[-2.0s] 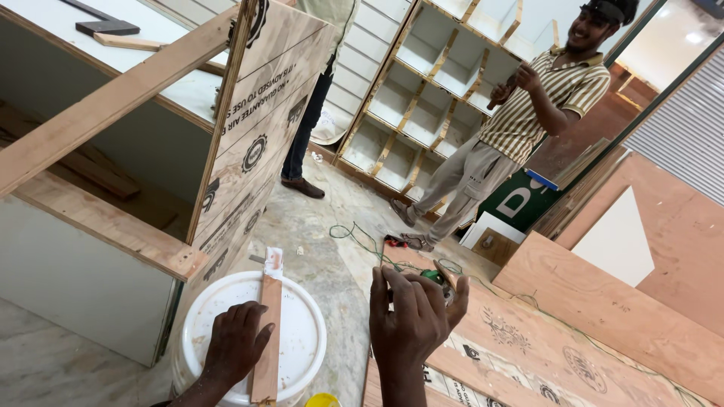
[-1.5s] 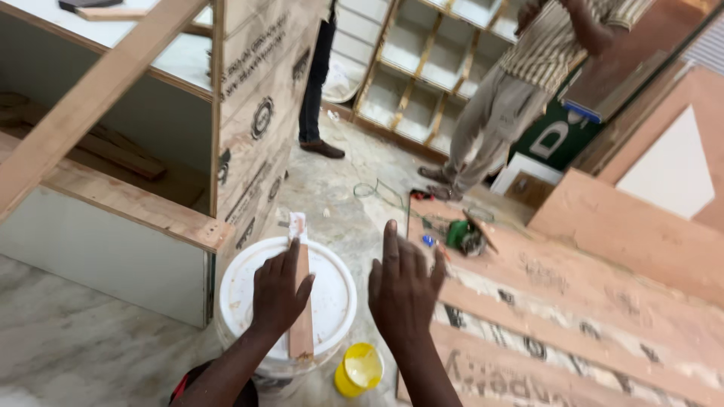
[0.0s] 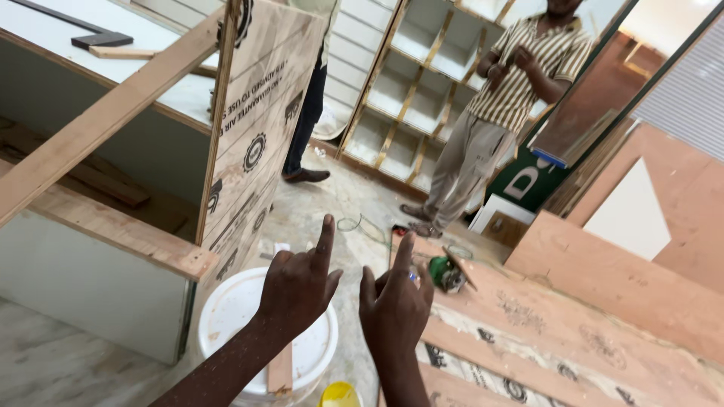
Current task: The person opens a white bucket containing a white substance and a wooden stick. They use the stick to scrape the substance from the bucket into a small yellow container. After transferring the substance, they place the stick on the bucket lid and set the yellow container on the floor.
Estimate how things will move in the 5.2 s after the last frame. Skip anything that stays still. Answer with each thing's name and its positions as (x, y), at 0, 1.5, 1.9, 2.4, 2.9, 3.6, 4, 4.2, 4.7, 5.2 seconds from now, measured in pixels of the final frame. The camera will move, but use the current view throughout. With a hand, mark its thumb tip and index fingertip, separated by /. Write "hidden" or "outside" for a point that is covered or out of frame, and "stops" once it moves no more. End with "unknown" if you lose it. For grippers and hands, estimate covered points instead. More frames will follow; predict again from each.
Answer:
left hand: (341, 277)/(325, 217) (350, 293)/(366, 245) (352, 295)/(366, 249) (338, 265)/(325, 207) (347, 285)/(349, 276) (348, 294)/(348, 284) (348, 295)/(351, 276) (349, 294)/(352, 275) (331, 288)/(333, 261) (339, 293)/(339, 258)
right hand: (367, 271)/(413, 235) (371, 259)/(370, 219) (370, 258)/(368, 224) (454, 276)/(492, 271) (364, 283)/(369, 277) (351, 294)/(357, 288) (351, 294)/(362, 272) (353, 293)/(361, 271) (357, 285)/(371, 271) (421, 253)/(523, 229)

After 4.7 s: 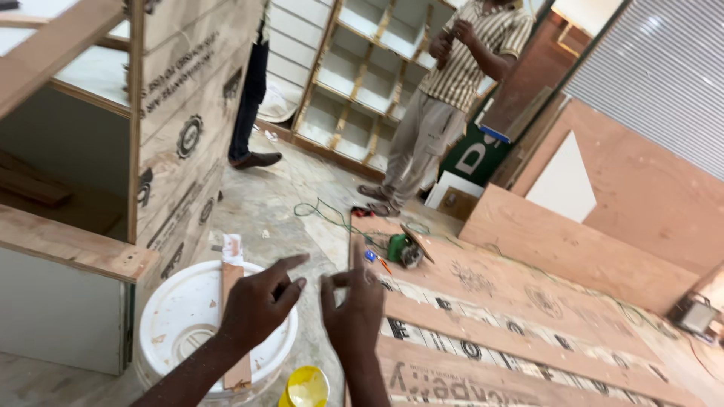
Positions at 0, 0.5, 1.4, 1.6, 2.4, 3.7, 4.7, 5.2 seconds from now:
small yellow container: (305, 388) (305, 388) (305, 388) (305, 388) (305, 388) (305, 388) (305, 388) (415, 299)
left hand: (304, 286)/(305, 258) (312, 290)/(311, 254) (313, 293)/(310, 254) (314, 293)/(311, 254) (315, 294)/(313, 255) (274, 318)/(266, 301) (319, 391)/(299, 383) (370, 365)/(364, 352)
right hand: (331, 281)/(343, 265) (387, 243)/(482, 212) (393, 255)/(485, 236) (388, 256)/(475, 236) (375, 258)/(447, 229) (382, 315)/(386, 328) outside (398, 401)/(395, 406)

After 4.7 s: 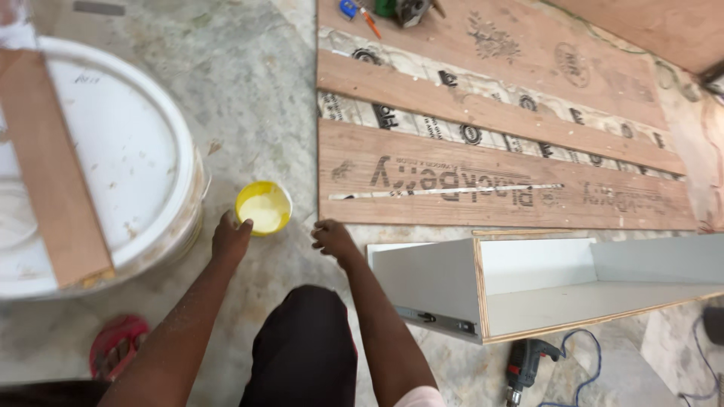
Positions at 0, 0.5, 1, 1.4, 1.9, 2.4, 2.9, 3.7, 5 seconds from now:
small yellow container: (262, 208) (319, 203) (408, 214) (506, 219) (583, 197) (632, 215) (667, 184) (688, 191) (603, 187)
left hand: (253, 219)/(233, 208) (298, 210)/(296, 189) (402, 209)/(392, 191) (511, 217)/(496, 199) (594, 191)/(583, 176) (644, 204)/(630, 190) (678, 179)/(664, 166) (696, 189)/(684, 173) (624, 208)/(604, 208)
right hand: (314, 232)/(315, 226) (332, 243)/(335, 239) (437, 248)/(422, 250) (538, 250)/(517, 251) (530, 309)/(527, 308) (637, 364)/(631, 367) (673, 349)/(663, 354) outside/(721, 221) (638, 179)/(615, 169)

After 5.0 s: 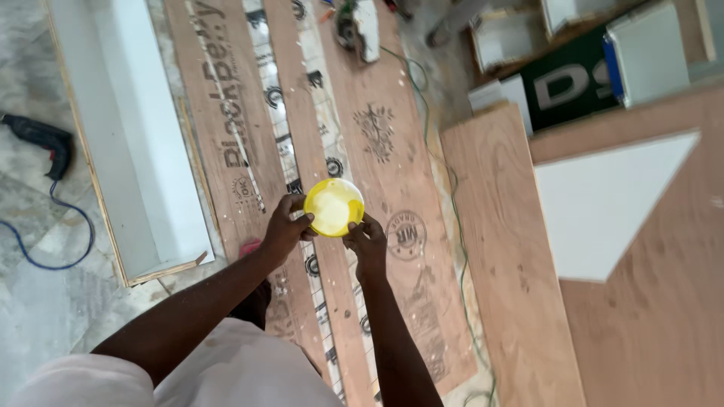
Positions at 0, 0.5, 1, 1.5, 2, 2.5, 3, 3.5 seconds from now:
small yellow container: (334, 207) (296, 148) (272, 107) (278, 64) (293, 54) (293, 47) stops
long thin white strip: (253, 187) (253, 187) (253, 187) (253, 187) (253, 187) (314, 80) (326, 68) (314, 63)
left hand: (313, 210)/(308, 197) (286, 162)/(273, 154) (265, 119)/(252, 117) (271, 74)/(263, 72) (285, 60)/(278, 61) (294, 75)/(288, 76) (324, 118)/(319, 118) (325, 101)/(323, 104)
right hand: (351, 224)/(357, 211) (315, 157)/(318, 147) (293, 113)/(291, 99) (293, 69)/(294, 61) (304, 90)/(307, 93) (311, 87)/(315, 90) (327, 68)/(325, 70) (329, 113)/(325, 116)

